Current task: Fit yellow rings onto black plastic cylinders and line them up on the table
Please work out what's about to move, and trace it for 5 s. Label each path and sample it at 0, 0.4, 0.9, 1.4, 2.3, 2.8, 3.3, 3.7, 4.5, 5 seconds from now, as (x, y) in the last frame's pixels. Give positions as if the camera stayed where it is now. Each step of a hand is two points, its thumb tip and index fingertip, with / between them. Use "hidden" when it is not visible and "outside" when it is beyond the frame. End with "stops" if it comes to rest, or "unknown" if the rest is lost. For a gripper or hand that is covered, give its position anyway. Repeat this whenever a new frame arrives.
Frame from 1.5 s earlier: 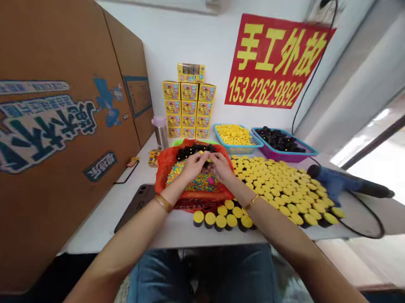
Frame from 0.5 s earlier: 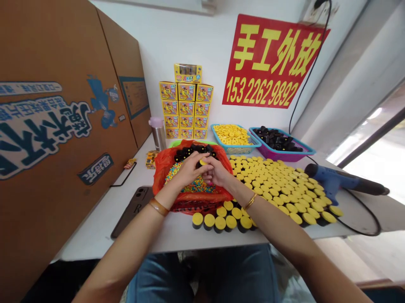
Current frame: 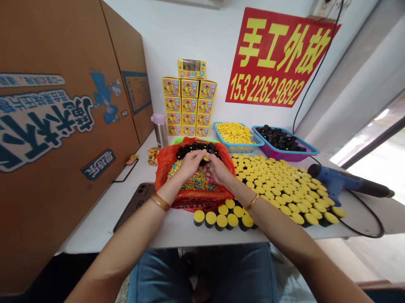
black cylinder with yellow cap: (205, 161) (203, 162) (209, 160) (205, 158) (250, 151) hidden hidden hidden hidden hidden
black plastic cylinder: hidden hidden hidden hidden hidden (199, 158) (192, 158) (185, 161) (195, 170) (196, 166)
small pink scoop: (212, 180) (212, 180) (212, 180) (212, 180) (212, 180) (210, 175) (205, 174) (200, 173) (203, 177) (204, 179)
left hand: (206, 150)/(205, 160) (204, 152)/(203, 159) (209, 153)/(206, 160) (213, 161)/(209, 158) (201, 160)/(200, 160) (197, 165)/(199, 159) (191, 160)/(194, 159) (198, 160)/(190, 160) (205, 182)/(197, 172) (203, 174)/(198, 164)
right hand: (205, 152)/(205, 164) (202, 153)/(204, 163) (208, 149)/(210, 161) (205, 154)/(208, 157) (246, 147)/(246, 150) (211, 179)/(209, 179) (200, 180)/(197, 186) (199, 178)/(197, 172) (200, 165)/(198, 166) (211, 174)/(213, 174)

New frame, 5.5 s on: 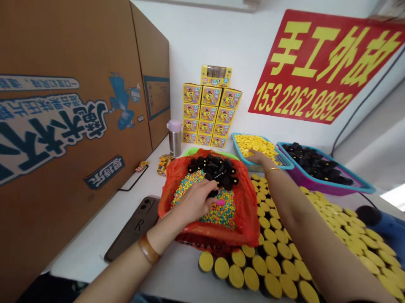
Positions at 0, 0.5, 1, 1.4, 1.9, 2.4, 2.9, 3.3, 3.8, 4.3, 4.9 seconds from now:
black plastic cylinder: (213, 193) (211, 190) (202, 182) (201, 181) (207, 184) (211, 189) (205, 183) (208, 183) (222, 179) (222, 177) (221, 174)
handful of yellow rings: hidden (252, 156) (226, 168) (222, 194) stops
yellow plastic ring cap: hidden hidden (239, 188) outside (262, 288) (236, 232) (211, 182) (213, 181) (222, 173) (222, 170) (222, 166)
left hand: (214, 198)/(217, 194) (212, 196)/(215, 192) (206, 186)/(206, 179) (206, 187)/(205, 179) (214, 192)/(211, 183) (218, 197)/(219, 184) (212, 191)/(212, 177) (211, 190)/(213, 175) (225, 168)/(224, 176) (226, 169)/(222, 176) (221, 177)/(228, 159)
right hand: (246, 159)/(251, 151) (250, 157)/(254, 151) (227, 171)/(226, 164) (227, 180)/(226, 170) outside (237, 236)/(233, 230) (209, 177)/(210, 180) (212, 173)/(214, 181) (224, 165)/(219, 173) (228, 161)/(223, 179) (230, 162)/(226, 184)

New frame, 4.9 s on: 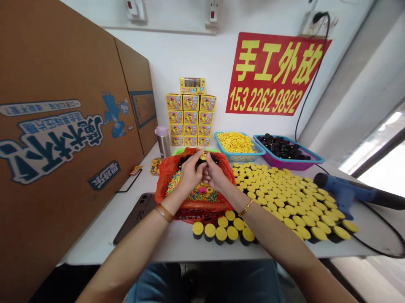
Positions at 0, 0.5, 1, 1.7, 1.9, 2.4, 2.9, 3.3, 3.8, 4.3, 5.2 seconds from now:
black plastic cylinder: (201, 162) (201, 163) (206, 161) (234, 165) hidden hidden hidden hidden hidden hidden hidden
black plastic cylinder: hidden hidden hidden hidden hidden hidden (187, 161) (185, 170) (195, 177) (194, 179) (193, 173)
small pink scoop: (202, 189) (202, 189) (202, 189) (202, 189) (202, 189) (203, 191) (204, 193) (195, 192) (200, 176) (199, 173) (206, 195)
left hand: (202, 164)/(205, 150) (203, 167)/(205, 158) (206, 168)/(202, 152) (185, 167)/(190, 166) (188, 170)/(193, 167) (185, 172)/(187, 166) (192, 168)/(191, 162) (196, 173)/(192, 169) (203, 186)/(200, 176) (202, 187)/(199, 178) (201, 180)/(197, 163)
right hand: (207, 152)/(206, 169) (207, 154)/(203, 171) (208, 155)/(207, 160) (229, 164)/(231, 170) (233, 159)/(230, 159) (205, 194)/(201, 195) (208, 196)/(205, 197) (194, 198)/(192, 197) (202, 179)/(197, 176) (201, 172)/(199, 173) (198, 169)/(202, 170)

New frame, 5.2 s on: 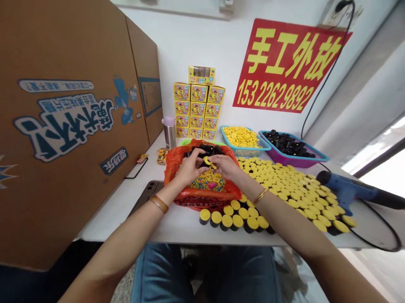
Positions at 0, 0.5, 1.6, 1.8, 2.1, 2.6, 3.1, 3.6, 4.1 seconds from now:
black plastic cylinder: (201, 162) (202, 164) (202, 162) (201, 163) (203, 164) (207, 165) (211, 160) (211, 160) (212, 156)
left hand: (208, 169)/(205, 153) (209, 167)/(208, 165) (208, 165)/(205, 161) (203, 166)/(204, 162) (205, 167)/(206, 164) (212, 168)/(210, 164) (212, 150)/(209, 160) (214, 150)/(209, 158) (219, 160)/(216, 152)
right hand: (206, 159)/(210, 160) (206, 158)/(204, 163) (207, 159)/(211, 160) (204, 162)/(205, 162) (208, 160)/(209, 161) (208, 157)/(210, 161) (211, 151)/(210, 165) (215, 147)/(213, 165) (219, 146)/(217, 166)

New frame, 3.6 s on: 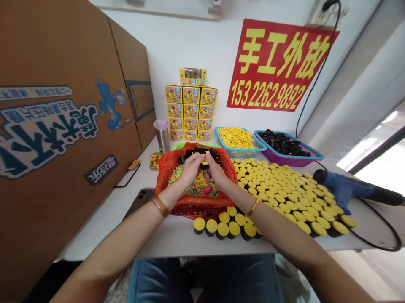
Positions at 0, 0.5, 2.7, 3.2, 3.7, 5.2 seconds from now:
black plastic cylinder: (204, 165) (205, 161) (190, 224) stops
black plastic cylinder: hidden hidden (190, 154) (193, 171) (196, 176) (194, 168)
small pink scoop: (207, 190) (207, 190) (201, 190) (203, 175) hidden hidden
yellow plastic ring cap: (205, 162) (206, 158) (190, 221) stops
left hand: (207, 154)/(202, 163) (212, 165)/(209, 157) (191, 162)/(192, 159) (202, 179)/(199, 170) (204, 186)/(199, 179) (200, 176)/(198, 162)
right hand: (208, 151)/(207, 170) (212, 150)/(211, 171) (205, 192)/(203, 196) (200, 177)/(200, 172) (200, 169)/(198, 171) (206, 155)/(213, 161)

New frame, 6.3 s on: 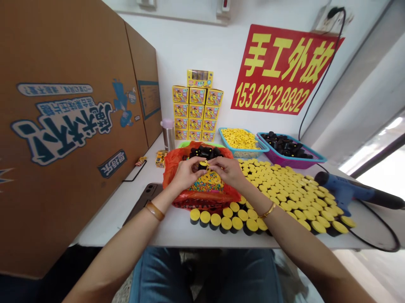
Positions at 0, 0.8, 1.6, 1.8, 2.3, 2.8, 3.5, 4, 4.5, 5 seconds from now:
black plastic cylinder: (201, 167) (202, 166) (202, 167) (203, 167) (208, 165) (208, 165) (207, 165) (209, 168) (209, 161) (180, 216)
yellow plastic ring cap: (204, 163) (204, 165) (204, 165) (205, 165) (208, 162) (208, 161) (207, 162) (209, 160) (210, 158) (181, 214)
left hand: (207, 171)/(206, 160) (212, 171)/(207, 165) (204, 172)/(205, 165) (209, 169)/(204, 169) (211, 157)/(206, 165) (210, 159)/(209, 162) (217, 167)/(209, 163) (209, 155)/(207, 165) (214, 160)/(211, 164) (185, 217)/(183, 210)
right hand: (209, 166)/(209, 167) (204, 162)/(203, 168) (201, 169)/(202, 166) (205, 160)/(204, 170) (206, 156)/(206, 171) (206, 158)/(206, 168) (210, 153)/(213, 173) (208, 157)/(211, 171) (211, 153)/(212, 169) (208, 183)/(208, 180)

